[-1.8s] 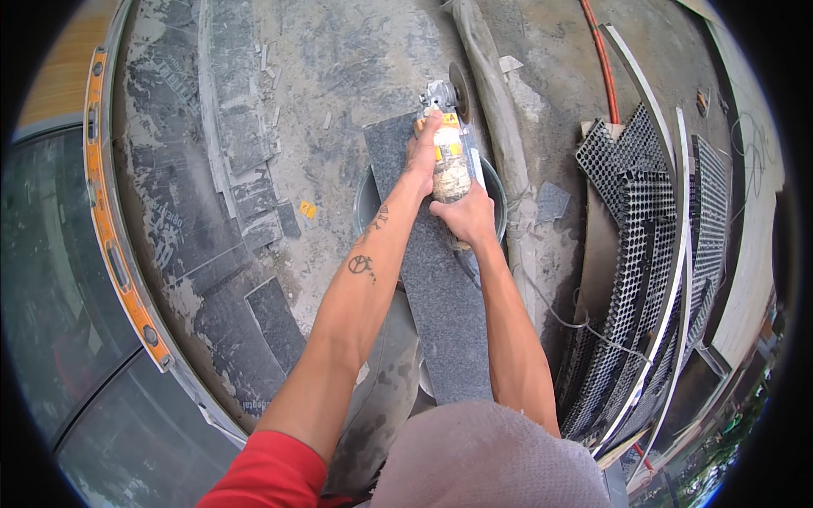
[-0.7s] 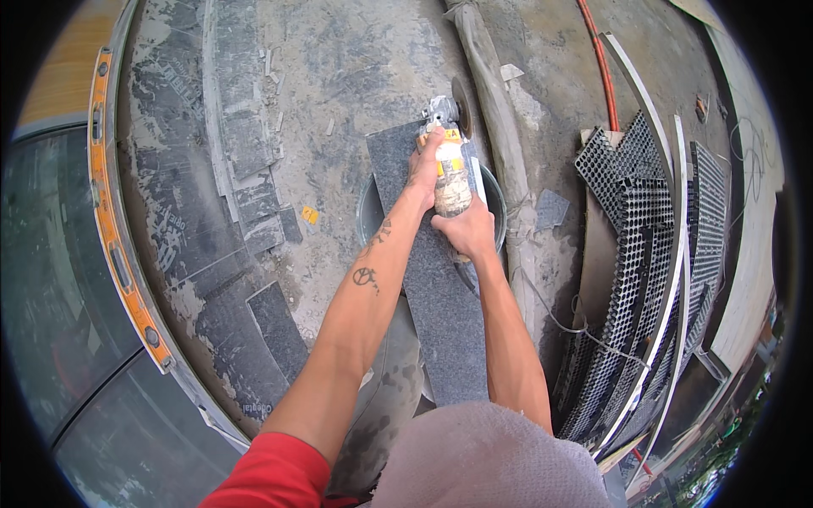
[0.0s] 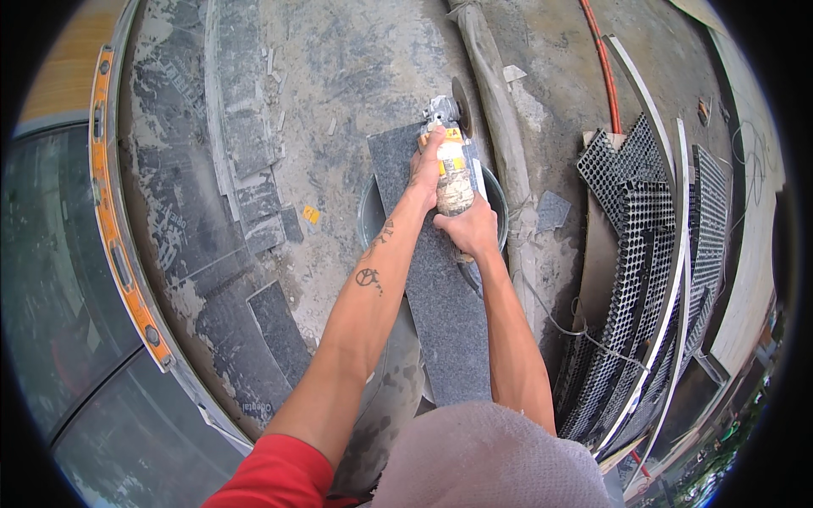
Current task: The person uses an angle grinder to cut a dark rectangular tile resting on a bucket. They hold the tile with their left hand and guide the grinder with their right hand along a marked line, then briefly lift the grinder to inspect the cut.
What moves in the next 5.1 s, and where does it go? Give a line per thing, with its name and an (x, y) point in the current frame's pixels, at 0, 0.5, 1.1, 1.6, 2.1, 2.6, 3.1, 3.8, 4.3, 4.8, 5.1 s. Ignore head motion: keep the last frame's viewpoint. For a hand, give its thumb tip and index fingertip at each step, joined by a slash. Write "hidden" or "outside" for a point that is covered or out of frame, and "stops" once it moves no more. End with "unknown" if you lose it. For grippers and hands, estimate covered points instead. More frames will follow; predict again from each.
dusty orange corded angle grinder: (453, 166) (436, 144) (464, 196) (469, 246) (456, 212) (464, 204) (468, 211) (464, 178) stops
left hand: (434, 127)/(452, 141) (414, 97)/(439, 122) (459, 146)/(484, 162) (443, 193)/(491, 206) (398, 134)/(476, 164) (398, 130)/(481, 160) (424, 150)/(470, 165) (447, 129)/(467, 142) stops
right hand: (440, 219)/(463, 202) (431, 219)/(459, 194) (485, 371)/(505, 366) (419, 450)/(421, 453) (496, 399)/(502, 395) (459, 388)/(492, 366) (519, 324)/(514, 307) (453, 234)/(477, 212) (451, 227)/(475, 207) stops

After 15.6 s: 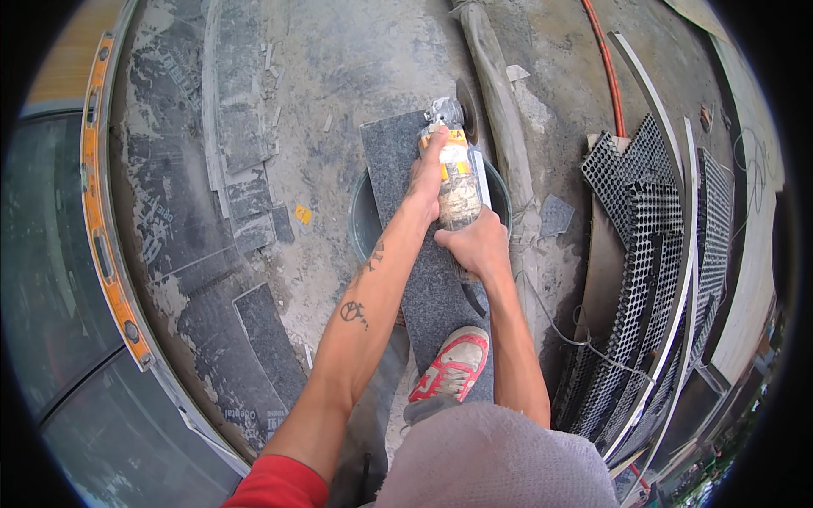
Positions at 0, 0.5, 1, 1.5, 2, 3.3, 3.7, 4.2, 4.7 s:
dusty orange corded angle grinder: (457, 177) (458, 184) (458, 173) (460, 180) (459, 187) (460, 188) (461, 193) (461, 183) (460, 191)
left hand: (439, 128)/(462, 148) (439, 133)/(463, 153) (437, 123)/(459, 143) (441, 131)/(463, 151) (440, 139)/(463, 158) (441, 139)/(462, 159) (443, 145)/(463, 163) (442, 134)/(463, 155) (443, 143)/(463, 162)
right hand: (444, 234)/(467, 219) (446, 241)/(471, 224) (443, 230)/(467, 217) (444, 239)/(471, 220) (446, 246)/(470, 228) (445, 245)/(469, 228) (445, 251)/(470, 232) (443, 242)/(467, 228) (448, 247)/(471, 232)

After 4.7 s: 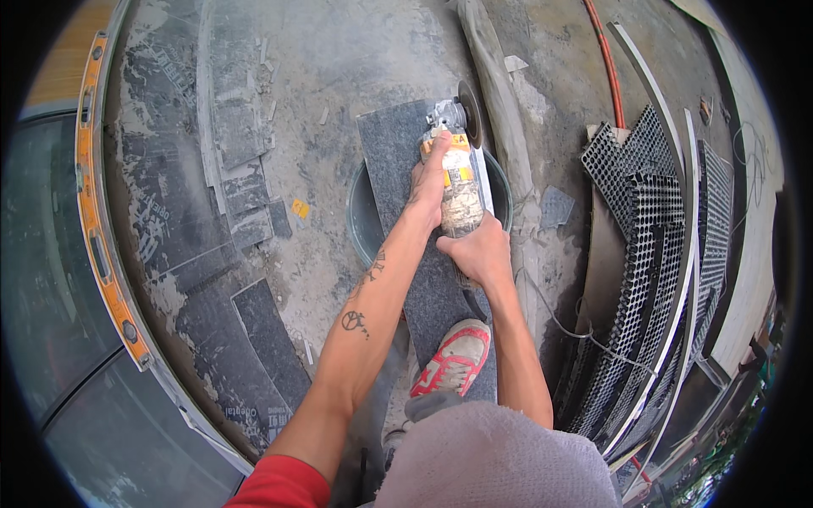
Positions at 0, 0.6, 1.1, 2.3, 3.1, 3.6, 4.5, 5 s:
dusty orange corded angle grinder: (460, 182) (461, 190) (459, 178) (462, 198) (461, 188) (462, 195) stops
right hand: (448, 239)/(471, 223) (447, 248)/(471, 228) (446, 237)/(466, 223) (447, 256)/(471, 235) (447, 246)/(468, 230) (448, 253)/(471, 235) stops

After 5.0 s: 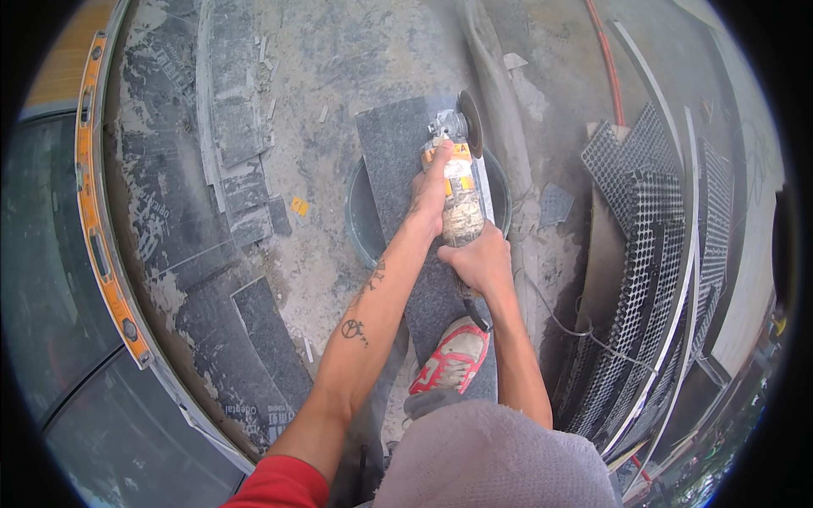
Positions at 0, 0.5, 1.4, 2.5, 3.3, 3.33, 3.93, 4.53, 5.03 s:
dusty orange corded angle grinder: (461, 192) (461, 201) (461, 199) (464, 207) (463, 215) stops
left hand: (442, 144)/(462, 162) (444, 152)/(462, 169) (444, 150)/(461, 167) (449, 161)/(461, 177) (447, 168)/(461, 183) (447, 168)/(461, 183) (451, 170)/(463, 186) (446, 163)/(462, 180) (451, 169)/(463, 184)
right hand: (445, 251)/(467, 233) (446, 258)/(467, 238) (448, 257)/(468, 239) (449, 266)/(471, 245) (448, 272)/(471, 253) stops

